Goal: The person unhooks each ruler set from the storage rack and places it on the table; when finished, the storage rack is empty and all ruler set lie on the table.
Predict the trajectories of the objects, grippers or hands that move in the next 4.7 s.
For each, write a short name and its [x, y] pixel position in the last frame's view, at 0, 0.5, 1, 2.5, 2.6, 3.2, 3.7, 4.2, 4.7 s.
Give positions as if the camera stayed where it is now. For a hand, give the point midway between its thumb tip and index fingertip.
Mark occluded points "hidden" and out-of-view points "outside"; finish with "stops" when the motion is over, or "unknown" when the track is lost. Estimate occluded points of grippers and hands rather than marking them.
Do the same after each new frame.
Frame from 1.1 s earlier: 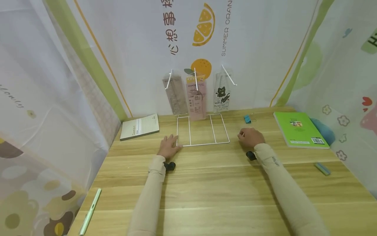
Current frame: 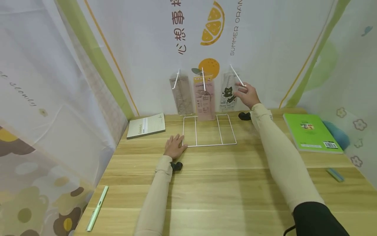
white cat-print ruler set: [229, 92] [227, 97] [237, 107] [266, 172] [267, 175] [265, 176] stops
right hand: [235, 87] [236, 90] [243, 99] [264, 158] [264, 160] [262, 164] [255, 128] [237, 93] [231, 85]

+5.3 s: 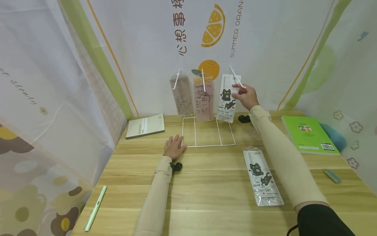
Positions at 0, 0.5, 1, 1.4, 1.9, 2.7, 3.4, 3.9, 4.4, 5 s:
white cat-print ruler set: [228, 98] [233, 107] [240, 119] [243, 130] [238, 171] [238, 178] stops
pink ruler set: [203, 101] [203, 101] [203, 101] [203, 101] [203, 101] [203, 101] [203, 101] [203, 102] [203, 103] [203, 113]
right hand: [233, 90] [239, 98] [248, 107] [250, 117] [239, 154] [238, 163] [221, 114] [210, 100] [207, 97] [210, 103]

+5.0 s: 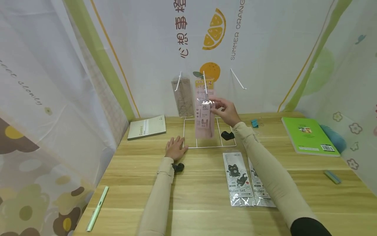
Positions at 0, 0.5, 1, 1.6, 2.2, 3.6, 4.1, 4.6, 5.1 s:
pink ruler set: [204, 114] [207, 126] [209, 135] [215, 175] [216, 181] stops
orange cartoon ruler set: [204, 84] [204, 84] [204, 84] [204, 84] [204, 84] [203, 95] [203, 100] [203, 106] [207, 120]
right hand: [211, 104] [214, 114] [216, 123] [218, 159] [218, 166] [209, 95] [208, 94] [209, 99] [214, 110]

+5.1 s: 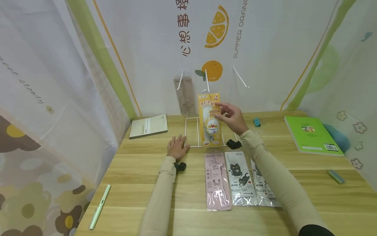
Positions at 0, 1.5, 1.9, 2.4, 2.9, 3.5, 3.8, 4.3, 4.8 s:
orange cartoon ruler set: [210, 120] [196, 179] stops
translucent gray-pink ruler set: [186, 96] [186, 96] [186, 96] [186, 96] [186, 96] [186, 96] [186, 96] [188, 97] [191, 102]
right hand: [216, 109] [197, 164] [196, 166] [229, 136] [234, 140] stops

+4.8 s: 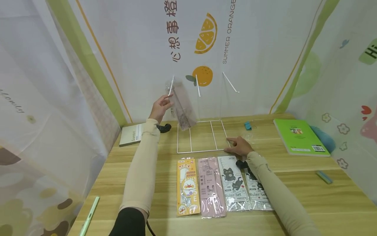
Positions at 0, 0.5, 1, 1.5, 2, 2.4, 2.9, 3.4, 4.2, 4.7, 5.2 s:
translucent gray-pink ruler set: [182, 107] [177, 118] [172, 128] [169, 155] [162, 189] stops
white cat-print ruler set: hidden [179, 98] [179, 98] [179, 98] [179, 98] [179, 98] [179, 98] [179, 98] [177, 100] [178, 104] [180, 116]
left hand: [173, 98] [168, 107] [164, 114] [164, 140] [159, 171] [161, 174] [161, 153] [162, 110] [173, 94] [171, 97] [169, 108]

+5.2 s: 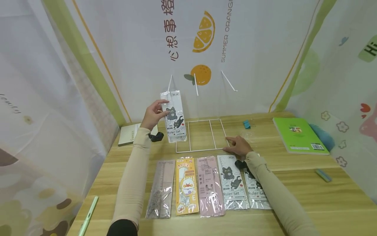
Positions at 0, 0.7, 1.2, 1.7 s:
white cat-print ruler set: [174, 116] [168, 129] [148, 167] [133, 191]
left hand: [168, 107] [161, 119] [147, 153] [135, 176]

